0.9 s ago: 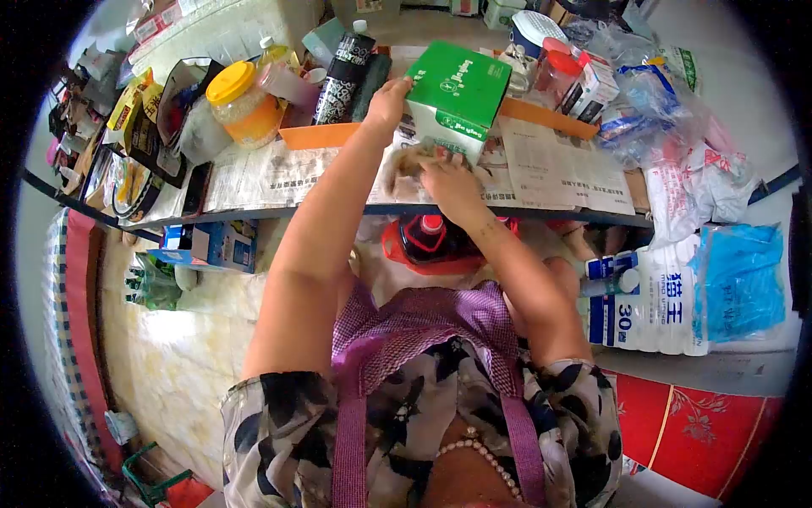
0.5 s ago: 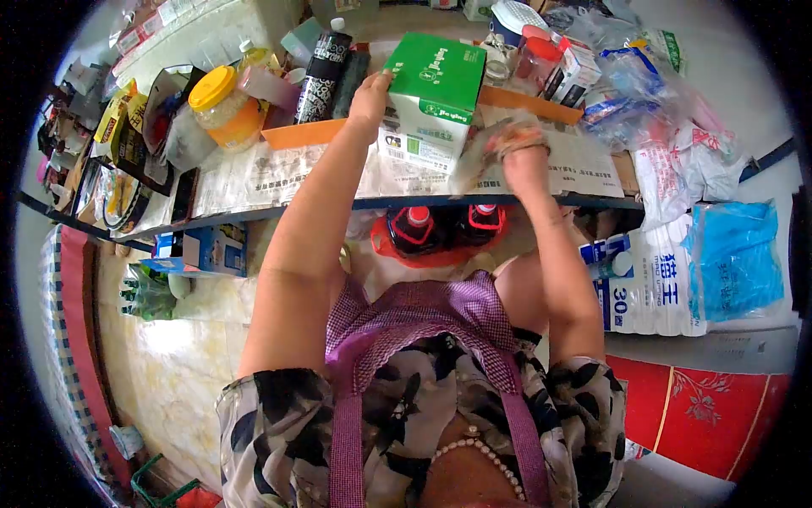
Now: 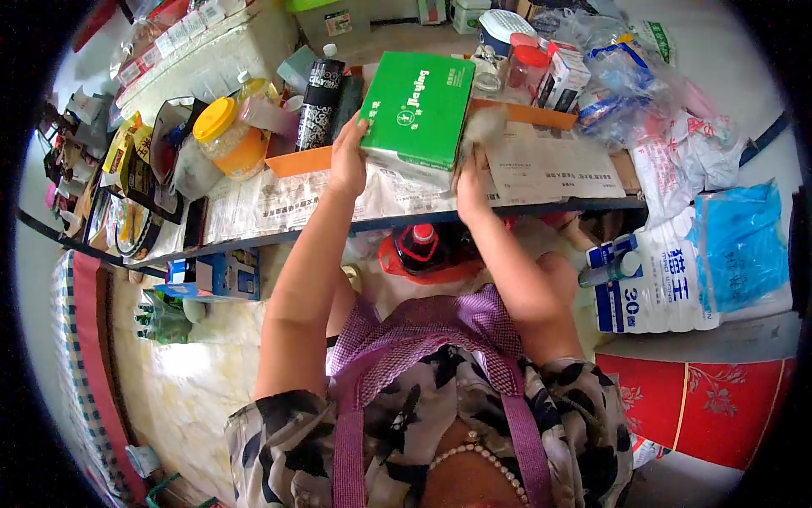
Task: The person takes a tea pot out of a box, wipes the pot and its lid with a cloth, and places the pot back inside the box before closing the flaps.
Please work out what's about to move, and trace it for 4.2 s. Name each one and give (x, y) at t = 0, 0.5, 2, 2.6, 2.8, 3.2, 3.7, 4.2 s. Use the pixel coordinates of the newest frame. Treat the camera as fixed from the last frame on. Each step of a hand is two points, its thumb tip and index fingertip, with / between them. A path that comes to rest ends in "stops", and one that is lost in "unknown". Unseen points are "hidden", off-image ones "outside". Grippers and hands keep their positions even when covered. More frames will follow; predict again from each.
green and white cardboard box: (416, 114) (404, 130) (398, 147) (397, 147) (396, 147) (395, 146) (412, 127) (427, 109)
gray-brown cloth: (482, 127) (472, 82) (468, 134) (468, 149) (464, 72) (442, 99) (477, 169) (511, 155)
left hand: (362, 122)/(368, 109) (349, 154)/(354, 134) (433, 201)/(386, 125) unknown
right hand: (469, 149)/(467, 138) (454, 99)/(466, 76) (485, 110)/(484, 100) (467, 156)/(484, 139) (456, 80)/(448, 78) (439, 78)/(433, 83) (471, 168)/(478, 157) (483, 174)/(497, 147)

